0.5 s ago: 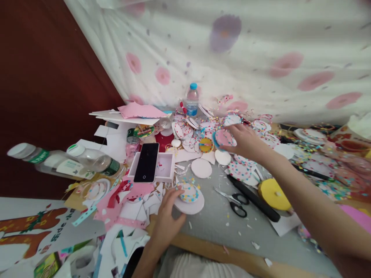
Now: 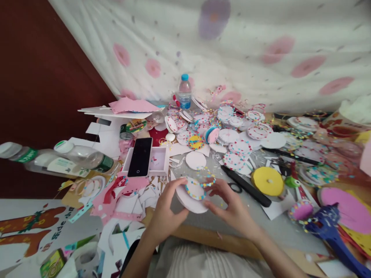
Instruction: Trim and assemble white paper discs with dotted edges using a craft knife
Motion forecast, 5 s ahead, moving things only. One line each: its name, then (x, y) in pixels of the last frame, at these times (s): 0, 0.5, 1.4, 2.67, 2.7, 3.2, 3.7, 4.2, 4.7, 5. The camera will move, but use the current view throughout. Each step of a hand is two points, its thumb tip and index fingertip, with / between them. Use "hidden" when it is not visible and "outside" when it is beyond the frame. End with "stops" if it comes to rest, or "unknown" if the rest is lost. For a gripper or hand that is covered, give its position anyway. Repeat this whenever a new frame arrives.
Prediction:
white layered paper disc with dotted trim: (193, 194) (199, 200) (202, 200) (200, 203) (200, 203) (200, 202) (202, 203) (195, 204) (192, 203) (195, 200)
black craft knife: (246, 186) (246, 186) (246, 186) (246, 186) (246, 186) (246, 186) (246, 186) (243, 183) (256, 197) (243, 221)
left hand: (183, 206)/(186, 181) (192, 221)/(193, 208) (209, 205)/(199, 185) (205, 207)/(204, 186) (205, 207)/(204, 186) (207, 204)/(202, 191) (212, 226)/(198, 183) (196, 224)/(183, 185) (196, 217)/(184, 185) (198, 209)/(187, 184)
right hand: (205, 201)/(205, 183) (214, 212)/(215, 211) (209, 194)/(211, 205) (203, 197)/(204, 200) (202, 197)/(204, 202) (206, 194)/(210, 202) (219, 192)/(219, 197) (246, 189)/(246, 181) (261, 207)/(254, 199) (245, 236)/(237, 215)

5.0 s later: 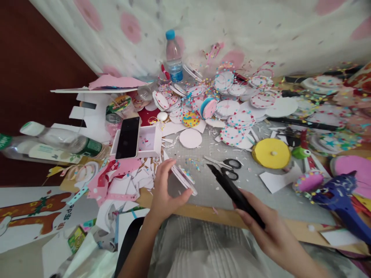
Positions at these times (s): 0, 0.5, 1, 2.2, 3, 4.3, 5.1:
black craft knife: (236, 195) (224, 205) (225, 199) (223, 201) stops
left hand: (188, 187)/(175, 162) (175, 177)/(168, 161) (175, 172)/(178, 175) (174, 166)/(179, 173) (179, 171)/(183, 177) (173, 168)/(178, 175) (172, 165)/(176, 173)
right hand: (238, 211)/(231, 190) (229, 216)/(221, 198) (229, 208)/(219, 192) (232, 220)/(213, 190) (230, 214)/(214, 192) (226, 215)/(210, 193) (227, 215)/(208, 191)

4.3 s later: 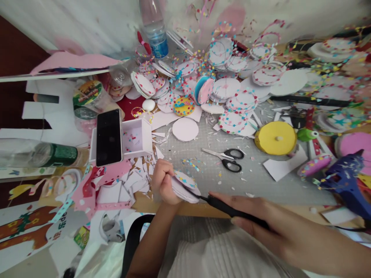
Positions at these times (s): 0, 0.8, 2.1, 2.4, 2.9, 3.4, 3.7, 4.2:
white layered paper disc with dotted trim: (185, 187) (184, 186) (185, 184) (187, 184) (192, 187) (191, 186) (193, 187) (181, 180)
black craft knife: (232, 211) (233, 213) (232, 211) (244, 215) (251, 219) (247, 217) (248, 219) (223, 204)
left hand: (169, 174)/(175, 180) (168, 170)/(173, 178) (168, 162)/(172, 172) (170, 163)/(174, 173) (176, 168)/(177, 179) (176, 169)/(177, 179) (178, 169)/(179, 180) (167, 158)/(169, 166)
right hand: (237, 224)/(215, 196) (238, 222)/(213, 195) (238, 223)/(215, 194) (252, 230)/(226, 197) (256, 230)/(229, 200) (254, 229)/(226, 200) (253, 227)/(221, 200) (228, 211)/(205, 187)

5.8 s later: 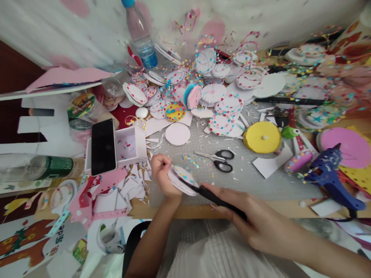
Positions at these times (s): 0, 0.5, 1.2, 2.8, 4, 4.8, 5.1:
white layered paper disc with dotted trim: (183, 180) (178, 177) (178, 177) (180, 176) (195, 190) (181, 176) (190, 182)
black craft knife: (219, 201) (208, 194) (217, 202) (213, 196) (229, 209) (249, 202) (231, 168)
left hand: (169, 166)/(168, 166) (165, 161)/(165, 163) (164, 163)/(164, 165) (166, 160)/(167, 164) (179, 183)/(184, 192) (157, 160)/(162, 174) (165, 170)/(175, 180)
right hand: (224, 208)/(201, 184) (215, 203)/(195, 179) (222, 207)/(200, 182) (218, 202)/(199, 179) (238, 212)/(211, 196) (248, 210)/(227, 180) (238, 177)/(230, 158)

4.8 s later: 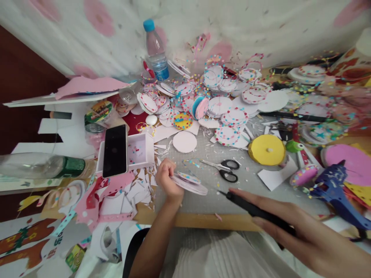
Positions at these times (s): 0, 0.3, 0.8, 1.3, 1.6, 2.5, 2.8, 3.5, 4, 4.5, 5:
white layered paper disc with dotted trim: (190, 183) (198, 189) (204, 203) (203, 200) (210, 216) (206, 210) (187, 203) (196, 183) (194, 174) (199, 184) (202, 188)
black craft knife: (257, 212) (238, 178) (243, 186) (243, 186) (243, 186) (243, 186) (243, 186) (251, 175) (251, 194) (240, 200) (239, 202)
left hand: (167, 166)/(171, 179) (175, 176)/(183, 187) (183, 187)/(193, 178) (222, 216)/(196, 180) (228, 238)/(218, 196) (216, 237)/(204, 183) (190, 214)/(195, 182) (190, 194)/(197, 184) (188, 177)/(193, 173) (193, 187)/(199, 181) (195, 194)/(201, 186)
right hand: (255, 220)/(235, 189) (244, 187)/(237, 167) (220, 210)/(219, 185) (219, 207)/(219, 179) (224, 220)/(231, 171) (221, 231)/(207, 197) (232, 194)/(228, 169) (256, 184)/(249, 179) (265, 205)/(252, 199) (255, 211)/(241, 201) (249, 213)/(238, 197)

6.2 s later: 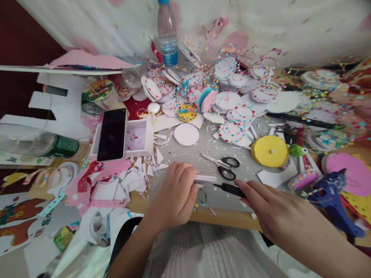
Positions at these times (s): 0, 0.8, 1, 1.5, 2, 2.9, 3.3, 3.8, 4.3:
white layered paper disc with dotted trim: (203, 180) (196, 175) (194, 175) (190, 175) (182, 175) (203, 171) (199, 171) (195, 170) (189, 167)
black craft knife: (237, 191) (223, 185) (220, 185) (214, 185) (208, 182) (223, 174) (221, 177) (217, 176) (212, 177)
left hand: (195, 186)/(201, 180) (186, 181)/(192, 174) (183, 180)/(189, 172) (179, 179)/(184, 172) (170, 179)/(174, 171) (197, 161)/(211, 168) (190, 163)/(207, 169) (181, 160)/(201, 168) (174, 159)/(193, 163)
right hand: (263, 201)/(237, 186) (246, 193)/(232, 190) (238, 192)/(230, 192) (230, 190)/(223, 193) (221, 188)/(218, 188) (246, 179)/(232, 175) (239, 179)/(231, 180) (223, 180)/(223, 181) (217, 182)/(218, 182)

